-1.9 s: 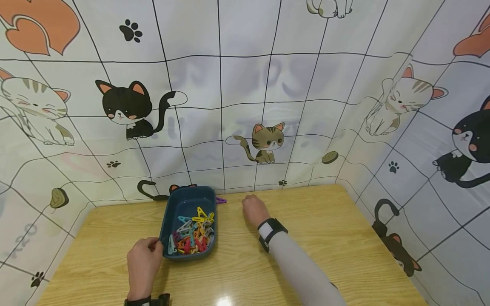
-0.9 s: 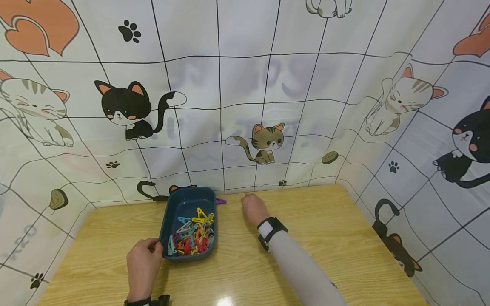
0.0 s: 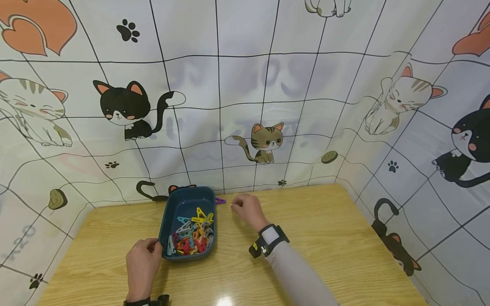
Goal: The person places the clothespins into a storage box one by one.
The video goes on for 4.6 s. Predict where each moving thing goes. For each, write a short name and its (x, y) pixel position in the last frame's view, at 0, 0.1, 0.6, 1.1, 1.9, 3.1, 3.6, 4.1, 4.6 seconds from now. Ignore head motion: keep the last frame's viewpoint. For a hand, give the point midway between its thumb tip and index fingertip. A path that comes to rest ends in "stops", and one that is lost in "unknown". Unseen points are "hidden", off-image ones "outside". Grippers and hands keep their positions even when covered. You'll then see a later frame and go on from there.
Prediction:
cream clothespin: (233, 205) (230, 203) (219, 200) (210, 205) (202, 219) stops
right hand: (234, 206) (232, 205) (220, 202) (210, 207) (205, 213) (226, 197) (225, 200) (221, 202) (218, 203)

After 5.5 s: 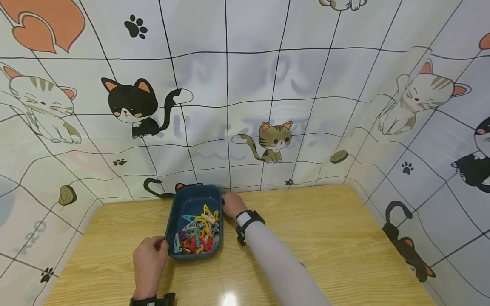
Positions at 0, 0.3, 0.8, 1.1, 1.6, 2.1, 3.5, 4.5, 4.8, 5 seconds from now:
purple clothespin: hidden hidden hidden hidden hidden hidden (221, 199) (202, 202) (200, 206) (199, 209)
right hand: (224, 204) (226, 205) (229, 206) (230, 206) (232, 205) (236, 204) (224, 197) (206, 199) (203, 203) (202, 206)

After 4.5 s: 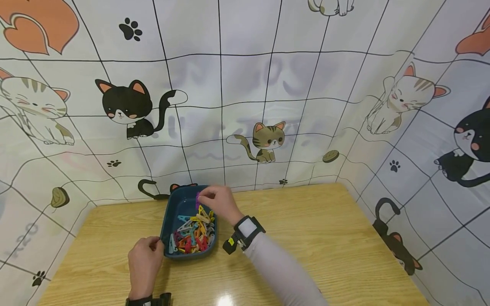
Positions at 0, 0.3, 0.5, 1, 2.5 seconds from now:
purple clothespin: (198, 201) (195, 206) (194, 209) (194, 214) (190, 217)
right hand: (201, 199) (198, 203) (197, 206) (197, 211) (231, 194)

